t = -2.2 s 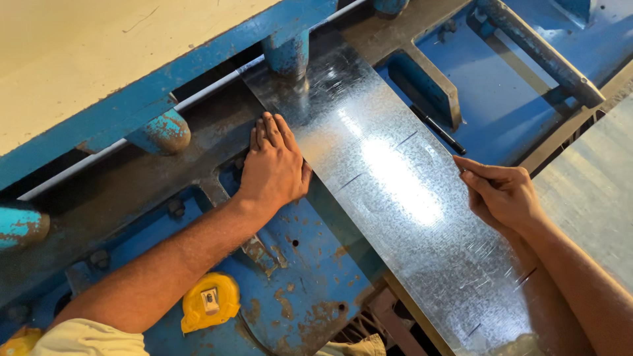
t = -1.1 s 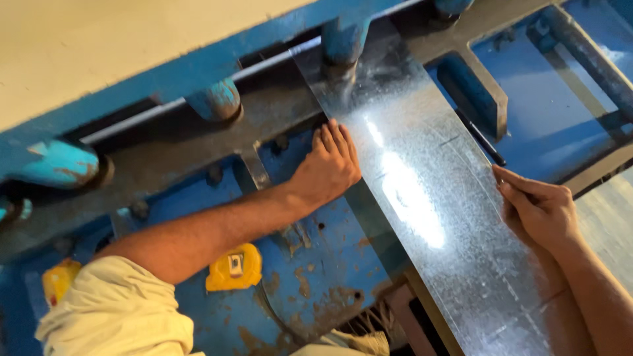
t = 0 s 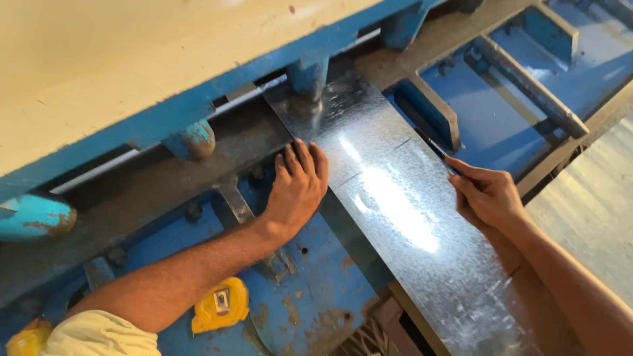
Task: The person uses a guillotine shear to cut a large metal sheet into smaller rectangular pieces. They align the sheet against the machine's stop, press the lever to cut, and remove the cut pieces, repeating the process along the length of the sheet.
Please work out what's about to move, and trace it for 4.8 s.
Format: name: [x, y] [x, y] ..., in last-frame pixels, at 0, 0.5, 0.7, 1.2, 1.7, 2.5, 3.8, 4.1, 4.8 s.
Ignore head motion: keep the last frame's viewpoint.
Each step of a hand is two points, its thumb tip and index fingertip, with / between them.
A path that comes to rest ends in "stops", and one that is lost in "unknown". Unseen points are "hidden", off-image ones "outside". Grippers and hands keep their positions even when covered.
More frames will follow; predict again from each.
galvanized metal sheet: [408, 206] [396, 192] [403, 198] [398, 207] [397, 202] [396, 205] [403, 210] [404, 210] [390, 204]
left hand: [308, 166]/[309, 145] [314, 165]/[314, 160] [318, 166]/[312, 163] [285, 147]/[290, 155] [290, 148]/[289, 139] stops
right hand: [454, 178]/[450, 163] [432, 138]/[445, 93] [452, 185]/[450, 172] [450, 187]/[447, 166] [455, 192]/[450, 180] [455, 193]/[450, 178] [450, 191]/[444, 177] stops

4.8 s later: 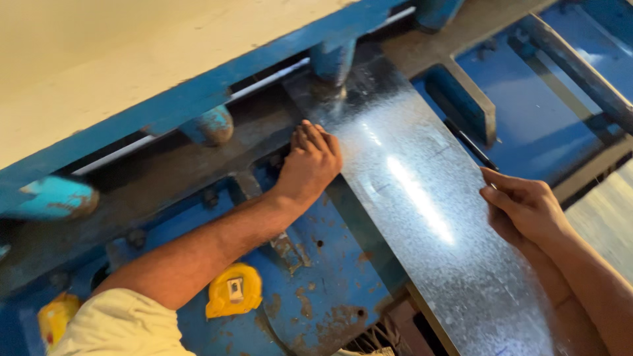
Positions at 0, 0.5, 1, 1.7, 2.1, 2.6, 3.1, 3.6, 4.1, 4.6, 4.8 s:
left hand: [313, 137]/[313, 126] [315, 134]/[314, 126] [316, 135]/[315, 125] [321, 150]/[318, 132] [321, 150]/[322, 133] [319, 150]/[319, 133] [327, 147]/[326, 133] [337, 160]/[337, 153] [338, 157]/[334, 155] [312, 130]/[316, 137] [313, 132]/[312, 132]
right hand: [486, 187]/[479, 173] [493, 190]/[488, 174] [491, 190]/[485, 176] [481, 186]/[477, 169] [485, 186]/[482, 168] [481, 186]/[477, 166] [448, 160]/[467, 136] [506, 203]/[513, 143] [542, 301]/[540, 268] [513, 341]/[525, 276] [516, 344]/[520, 270]

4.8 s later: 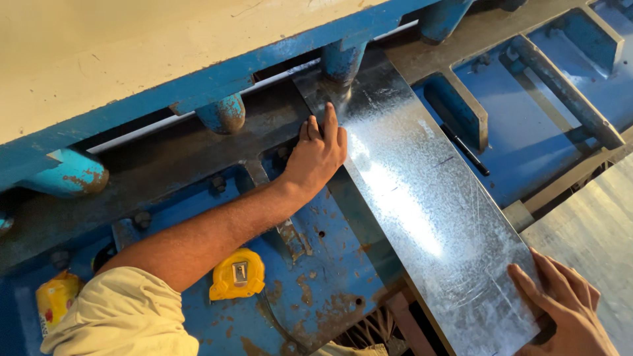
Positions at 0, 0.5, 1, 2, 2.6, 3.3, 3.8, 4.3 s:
left hand: [323, 131]/[323, 131] [320, 130]/[319, 116] stops
right hand: [505, 342]/[510, 271] [505, 331]/[505, 263] [498, 328]/[505, 262] [499, 328]/[506, 261] [498, 331]/[503, 263] [498, 334]/[506, 264] [494, 326]/[502, 262] [499, 330]/[504, 264]

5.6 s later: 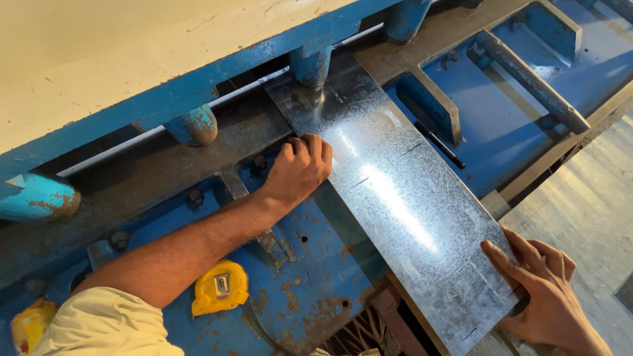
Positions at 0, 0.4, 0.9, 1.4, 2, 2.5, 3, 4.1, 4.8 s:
galvanized metal sheet: [398, 195] [388, 193] [392, 190] [390, 193] [359, 159] [350, 140] [346, 129] stops
left hand: [314, 143]/[309, 137] [310, 148]/[305, 144] [310, 152]/[308, 146] [312, 150]/[309, 142] [307, 143]/[309, 134] [305, 139]/[308, 129] [298, 143]/[296, 117] stops
right hand: [490, 318]/[486, 247] [478, 310]/[480, 245] [493, 315]/[490, 246] [484, 316]/[485, 248] [425, 243]/[420, 168] [414, 196]/[417, 149] [395, 179]/[405, 133] [394, 181]/[405, 136] [395, 180]/[409, 132]

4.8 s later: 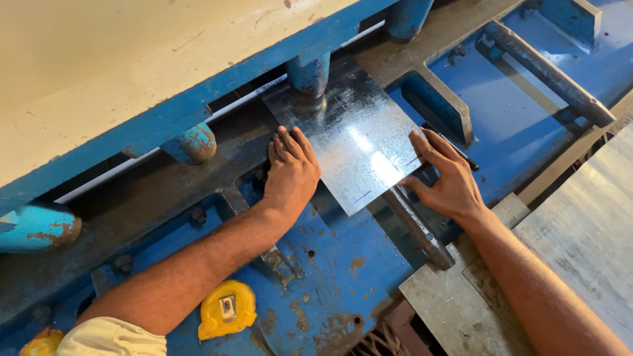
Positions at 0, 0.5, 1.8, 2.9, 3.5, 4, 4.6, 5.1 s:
galvanized metal sheet: [346, 135] [345, 135] [345, 133] [343, 133] [343, 133] [344, 134] [356, 136] [325, 160]
left hand: [298, 153]/[293, 127] [297, 153]/[293, 127] [293, 150]/[295, 126] [300, 160]/[300, 142] [300, 160]/[301, 143] [302, 159]/[301, 143] [344, 205]/[327, 178] [360, 261]/[368, 207]
right hand: [399, 182]/[412, 132] [397, 183]/[412, 131] [400, 183]/[412, 132] [398, 183]/[410, 133] [397, 185]/[410, 132] [397, 184]/[410, 132] [395, 200]/[413, 173] [422, 168]/[420, 153]

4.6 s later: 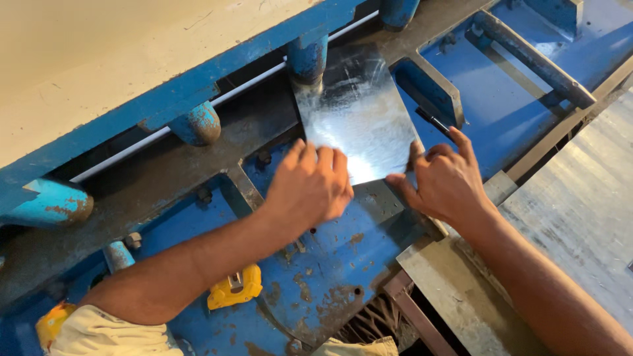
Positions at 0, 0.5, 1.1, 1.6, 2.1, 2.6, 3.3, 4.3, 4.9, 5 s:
galvanized metal sheet: [354, 117] [325, 139] [363, 129] [363, 123] [364, 125] [348, 119] [344, 114] stops
left hand: [344, 182]/[327, 156] [361, 235]/[366, 183] [329, 177]/[341, 167] [317, 169]/[322, 157] [287, 132]/[289, 132] [326, 158]/[330, 149] [300, 133]/[301, 133] [295, 130]/[300, 137] stops
right hand: [392, 178]/[410, 152] [418, 147]/[415, 133] [462, 125]/[485, 99] [448, 128]/[451, 121] [406, 190]/[406, 182] [412, 164]/[415, 126] [394, 158]/[398, 116] stops

